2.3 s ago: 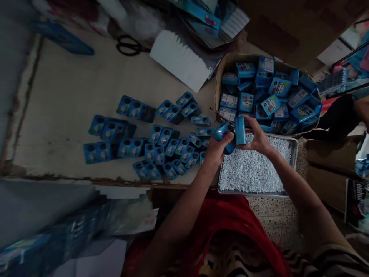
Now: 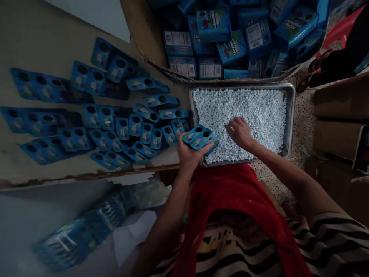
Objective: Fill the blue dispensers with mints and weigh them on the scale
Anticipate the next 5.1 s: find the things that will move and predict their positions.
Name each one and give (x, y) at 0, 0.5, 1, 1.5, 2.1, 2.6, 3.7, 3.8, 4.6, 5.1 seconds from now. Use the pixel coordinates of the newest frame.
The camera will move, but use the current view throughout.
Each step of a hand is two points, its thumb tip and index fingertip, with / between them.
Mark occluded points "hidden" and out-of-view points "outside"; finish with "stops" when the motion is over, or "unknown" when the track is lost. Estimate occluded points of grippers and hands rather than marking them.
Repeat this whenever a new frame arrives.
blue mint dispenser: (194, 136) (211, 134) (232, 133) (232, 122) (227, 122) (221, 121) (221, 119) (219, 122) (222, 121) (213, 119)
blue mint dispenser: (205, 141) (213, 139) (228, 139) (232, 130) (229, 130) (222, 129) (221, 127) (221, 131) (225, 129) (217, 128)
left hand: (212, 146)/(194, 135) (214, 145)/(204, 132) (234, 142)/(227, 127) (237, 136)/(231, 118) (233, 136)/(227, 119) (225, 130)/(220, 115) (224, 131)/(222, 114) (228, 133)/(223, 116) (230, 134)/(223, 118) (226, 134)/(212, 117)
right hand: (221, 128)/(223, 131) (235, 131)/(235, 127) (250, 123)/(251, 114) (257, 112)/(247, 118) (262, 109)/(247, 114) (233, 121)/(223, 127) (244, 107)/(237, 112) (252, 107)/(245, 112) (252, 108)/(240, 115) (235, 152)/(235, 138)

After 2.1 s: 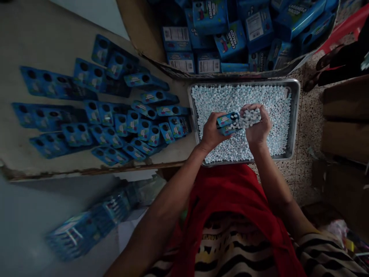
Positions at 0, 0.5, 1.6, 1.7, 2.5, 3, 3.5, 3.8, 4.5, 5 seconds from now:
blue mint dispenser: (227, 120) (221, 115) (224, 115) (222, 118) (222, 117) (212, 114) (207, 122) (209, 121) (209, 125) (196, 133)
blue mint dispenser: (229, 129) (222, 124) (224, 123) (223, 127) (225, 126) (215, 124) (211, 131) (214, 131) (213, 135) (205, 141)
left hand: (233, 135)/(227, 117) (225, 128)/(220, 112) (225, 130)/(222, 112) (228, 132)/(223, 114) (230, 133)/(223, 115) (226, 133)/(212, 114) (221, 139)/(209, 121) (224, 140)/(212, 121) (222, 147)/(213, 126) (215, 142)/(206, 127)
right hand: (263, 104)/(247, 111) (231, 118)/(220, 124) (245, 104)/(238, 109) (252, 104)/(245, 108) (251, 103)/(239, 111) (235, 152)/(237, 137) (244, 109)/(248, 110) (258, 106)/(253, 111) (253, 106)/(251, 113) (245, 130)/(248, 122)

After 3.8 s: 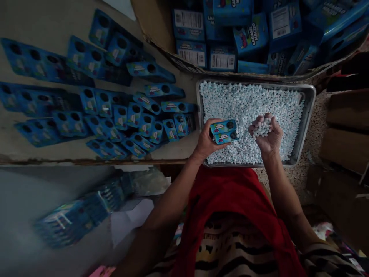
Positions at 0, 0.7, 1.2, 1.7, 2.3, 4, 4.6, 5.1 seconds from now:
blue mint dispenser: (223, 127) (224, 131) (214, 132) (192, 142) (161, 160) hidden hidden (162, 152)
blue mint dispenser: (226, 137) (226, 142) (220, 140) (202, 148) (172, 160) hidden hidden (174, 152)
blue mint dispenser: hidden hidden hidden hidden hidden hidden (162, 26) (200, 114)
blue mint dispenser: (233, 10) (233, 10) (233, 10) (233, 10) (233, 10) (238, 2) (229, 64) (219, 121)
left hand: (232, 144)/(221, 123) (229, 151)/(221, 127) (221, 144)/(214, 129) (211, 152)/(190, 136) (185, 158)/(162, 158) unknown
right hand: (274, 114)/(267, 118) (266, 111)/(262, 117) (253, 134)/(256, 126) (220, 135)/(225, 129) (185, 154)/(189, 146) outside/(250, 9) (224, 73)/(239, 59) (219, 127)/(232, 123)

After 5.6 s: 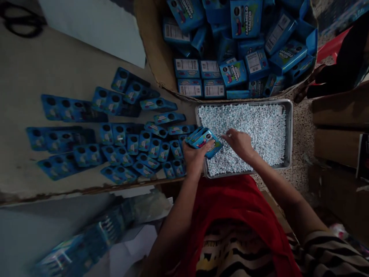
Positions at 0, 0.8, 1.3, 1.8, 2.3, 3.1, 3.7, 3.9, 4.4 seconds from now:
blue mint dispenser: (205, 134) (212, 135) (210, 127) (223, 137) (230, 135) (229, 135) (227, 138) (223, 137) (224, 137)
blue mint dispenser: (214, 139) (213, 144) (210, 135) (218, 145) (225, 145) (231, 143) (228, 145) (225, 144) (221, 147)
right hand: (218, 137)/(223, 137) (228, 130)/(225, 127) (235, 123)/(232, 119) (251, 125)/(253, 115) (241, 124)/(235, 127) (264, 122)/(252, 123) (244, 139)/(233, 144) (242, 124)/(237, 125) (223, 120)/(223, 121)

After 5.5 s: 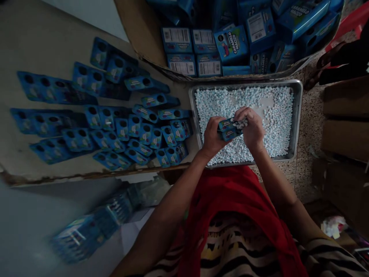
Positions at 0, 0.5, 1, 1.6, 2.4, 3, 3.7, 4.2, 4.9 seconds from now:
blue mint dispenser: (228, 125) (217, 122) (218, 124) (226, 123) (223, 122) (224, 124) (224, 125) (224, 124) (31, 33)
blue mint dispenser: (231, 134) (220, 131) (221, 133) (228, 132) (225, 134) (226, 132) (227, 133) (230, 133) (46, 42)
left hand: (237, 137)/(226, 121) (229, 136)/(212, 118) (229, 139)/(216, 120) (231, 140)/(223, 119) (232, 139)/(217, 116) (227, 134)/(223, 118) (224, 136)/(221, 120) (234, 136)/(220, 119) (88, 55)/(30, 36)
right hand: (249, 112)/(238, 123) (233, 143)/(237, 130) (250, 106)/(248, 109) (252, 99)/(242, 105) (256, 116)/(257, 114) (261, 109)/(257, 119) (241, 117)/(239, 129) (251, 134)/(253, 138) (235, 79)/(237, 81)

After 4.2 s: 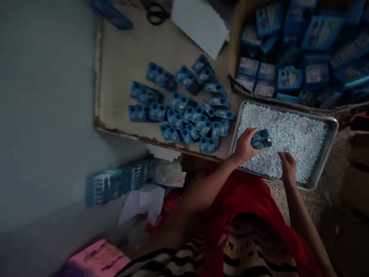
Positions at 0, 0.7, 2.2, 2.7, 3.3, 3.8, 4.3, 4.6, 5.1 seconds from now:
blue mint dispenser: (259, 135) (170, 51) (170, 61) stops
blue mint dispenser: (262, 144) (175, 57) (177, 68) stops
blue mint dispenser: (265, 90) (265, 90) (257, 120) (259, 136) (260, 152) (243, 140) (244, 139) (252, 139) (260, 136)
blue mint dispenser: (290, 79) (290, 79) (281, 137) (267, 152) (262, 161) (242, 147) (242, 144) (245, 144) (252, 142)
left hand: (264, 148)/(259, 130) (189, 66)/(168, 51) (255, 113)/(256, 116) unknown
right hand: (278, 151)/(277, 155) (284, 106)/(284, 107) (268, 149)/(288, 133) (255, 158)/(272, 136) (254, 172)/(261, 152) (251, 148)/(252, 137) (260, 138)/(258, 132) (282, 135)/(287, 126) (268, 132)/(263, 130)

